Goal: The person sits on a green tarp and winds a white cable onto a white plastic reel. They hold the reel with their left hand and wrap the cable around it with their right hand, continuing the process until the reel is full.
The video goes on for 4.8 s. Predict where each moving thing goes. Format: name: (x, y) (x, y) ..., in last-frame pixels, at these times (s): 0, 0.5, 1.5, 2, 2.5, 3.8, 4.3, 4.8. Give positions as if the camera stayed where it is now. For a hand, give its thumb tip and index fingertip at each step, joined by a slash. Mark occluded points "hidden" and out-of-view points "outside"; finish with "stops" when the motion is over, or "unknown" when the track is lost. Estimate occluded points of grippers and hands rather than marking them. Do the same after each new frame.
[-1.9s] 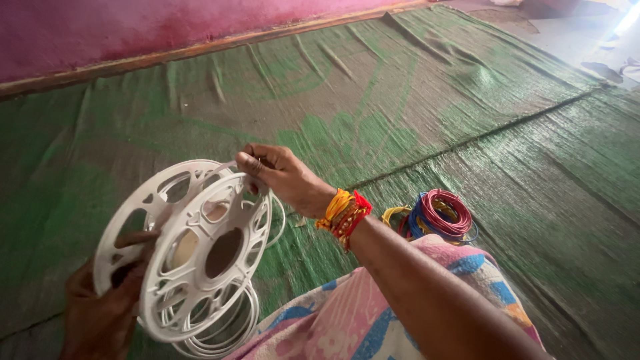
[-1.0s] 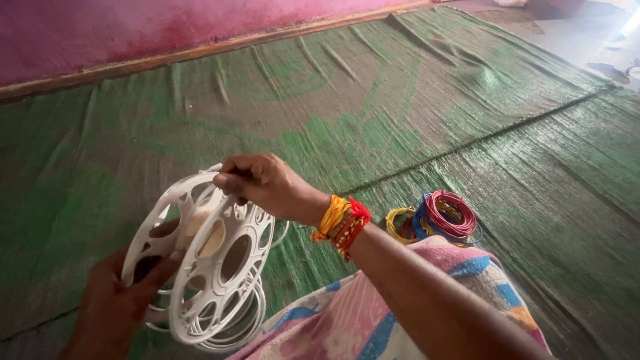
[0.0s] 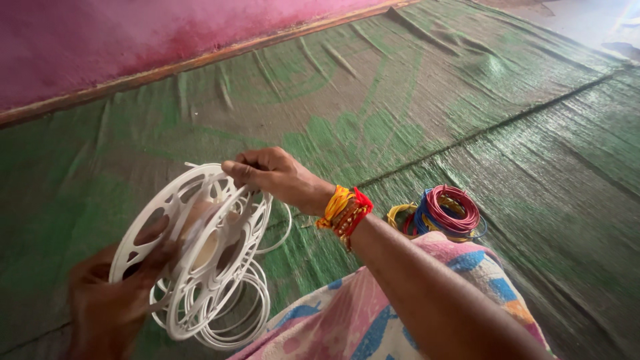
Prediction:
white plastic reel: (195, 248) (204, 251) (216, 243) (208, 227) (198, 219) (202, 246) (207, 248) (210, 242)
white cable: (226, 305) (226, 305) (226, 305) (212, 304) (211, 301) (220, 316) (225, 321) (223, 315)
left hand: (171, 247)/(165, 228) (172, 258)/(167, 238) (186, 215)/(190, 203) (203, 188)/(205, 180) (178, 181)/(178, 171) (134, 135)/(198, 182) (192, 161)/(211, 193) (225, 209)/(221, 204)
right hand: (228, 166)/(236, 187) (232, 161)/(238, 180) (208, 172)/(221, 179) (215, 164)/(227, 171) (215, 165)/(223, 179) (214, 178)/(214, 185) (210, 184)/(215, 188) (210, 187)/(216, 187)

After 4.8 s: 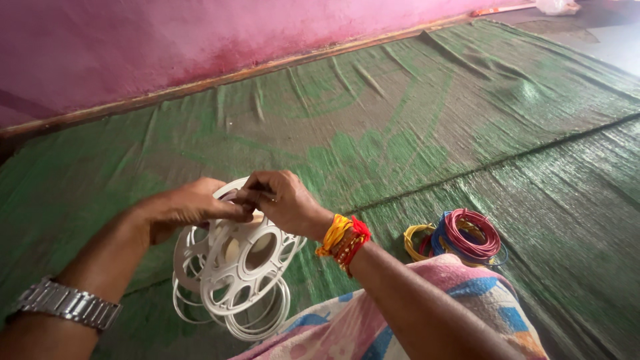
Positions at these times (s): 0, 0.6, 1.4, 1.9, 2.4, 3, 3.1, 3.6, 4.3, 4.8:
white plastic reel: (240, 245) (238, 227) (240, 215) (239, 210) (247, 210) (247, 217) (245, 217) (242, 215) (243, 214) (244, 228)
white cable: (246, 312) (237, 293) (235, 290) (236, 291) (237, 290) (236, 292) (236, 292) (235, 293) (237, 292) (238, 299)
left hand: (256, 216)/(252, 211) (250, 223)/(220, 200) (225, 226)/(220, 192) (218, 225)/(215, 192) (240, 225)/(215, 182) (250, 209)/(238, 175) (246, 210)/(234, 176) (237, 216)/(218, 181) (223, 221)/(208, 183) (251, 220)/(227, 183)
right hand: (244, 195)/(249, 195) (246, 192)/(250, 196) (266, 174)/(267, 188) (275, 160)/(276, 173) (263, 169)/(272, 173) (251, 179)/(263, 181) (251, 178)/(260, 184) (265, 171)/(266, 187) (270, 165)/(274, 180) (253, 183)/(260, 193)

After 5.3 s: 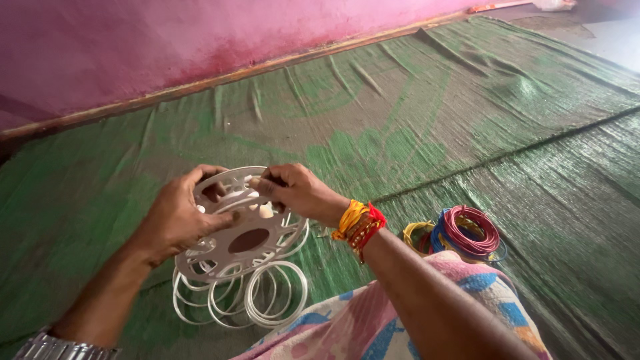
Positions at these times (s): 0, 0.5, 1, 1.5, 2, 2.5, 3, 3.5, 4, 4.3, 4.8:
white plastic reel: (242, 225) (234, 215) (246, 216) (251, 224) (247, 218) (232, 214) (257, 214) (255, 221) (254, 221) (248, 220) (242, 218)
left hand: (241, 219)/(225, 177) (215, 218)/(202, 175) (227, 224)/(209, 176) (252, 213)/(232, 174) (238, 212)/(221, 179) (200, 215)/(187, 184) (220, 224)/(208, 190) (233, 211)/(215, 186) (241, 211)/(223, 184) (223, 209)/(212, 180) (201, 207)/(193, 183)
right hand: (253, 183)/(264, 197) (267, 167)/(265, 184) (261, 173)/(266, 186) (250, 181)/(258, 191) (260, 176)/(267, 192) (271, 167)/(275, 186) (270, 165)/(275, 178) (265, 168)/(272, 183) (272, 170)/(278, 187) (275, 171)/(276, 188) (282, 164)/(280, 181)

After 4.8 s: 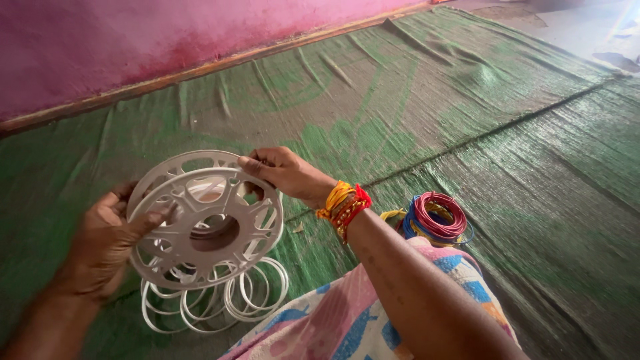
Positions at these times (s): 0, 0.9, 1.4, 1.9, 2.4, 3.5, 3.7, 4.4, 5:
white plastic reel: (206, 220) (223, 232) (217, 232) (211, 231) (219, 231) (222, 238) (218, 235) (211, 232) (227, 233)
left hand: (160, 211)/(151, 186) (217, 217)/(196, 183) (204, 220)/(188, 185) (184, 222)/(172, 191) (182, 226)/(168, 195) (221, 223)/(207, 185) (206, 223)/(193, 185) (175, 225)/(168, 194) (217, 218)/(198, 183)
right hand: (244, 161)/(244, 179) (222, 185)/(230, 195) (223, 181)/(230, 198) (232, 177)/(240, 196) (234, 169)/(240, 189) (221, 193)/(231, 207) (226, 189)/(236, 202) (232, 180)/(240, 198) (224, 184)/(237, 198)

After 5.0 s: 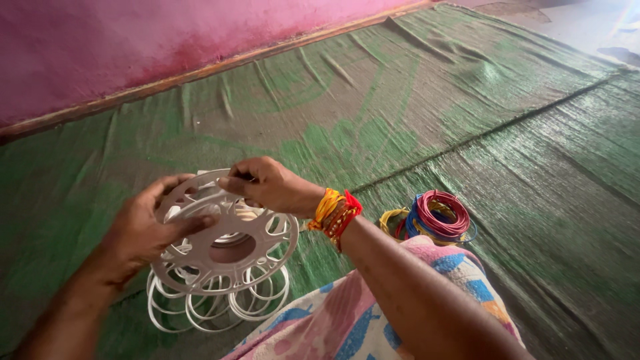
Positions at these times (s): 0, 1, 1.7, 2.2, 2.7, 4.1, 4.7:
left hand: (215, 218)/(196, 183) (191, 222)/(178, 187) (199, 228)/(180, 193) (232, 224)/(201, 181) (230, 219)/(213, 190) (192, 215)/(178, 192) (217, 210)/(195, 184)
right hand: (221, 184)/(235, 198) (229, 180)/(242, 195) (228, 175)/(242, 192) (221, 187)/(230, 193) (216, 194)/(233, 203) (232, 175)/(240, 186) (228, 184)/(235, 184)

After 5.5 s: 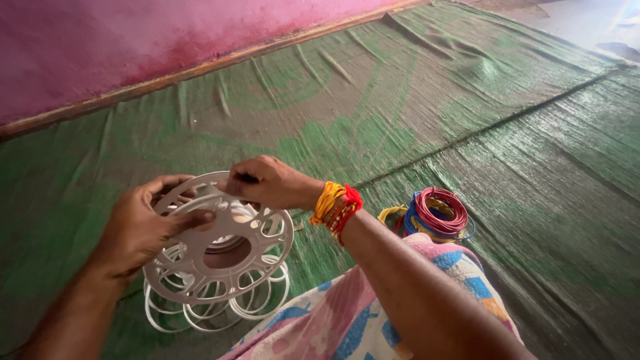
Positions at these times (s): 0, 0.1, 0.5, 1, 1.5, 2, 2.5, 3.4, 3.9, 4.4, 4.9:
left hand: (211, 218)/(198, 184) (209, 219)/(195, 187) (192, 217)/(183, 190) (183, 217)/(177, 195) (217, 216)/(202, 185) (213, 220)/(202, 184) (182, 216)/(174, 188) (227, 219)/(215, 189) (219, 224)/(206, 188) (183, 220)/(177, 191) (174, 221)/(169, 196)
right hand: (221, 188)/(239, 197) (222, 186)/(243, 195) (228, 179)/(244, 193) (229, 176)/(238, 184) (217, 192)/(232, 189) (221, 190)/(234, 196) (226, 178)/(245, 188) (218, 195)/(231, 194) (222, 194)/(237, 202) (227, 183)/(245, 192) (229, 175)/(244, 190)

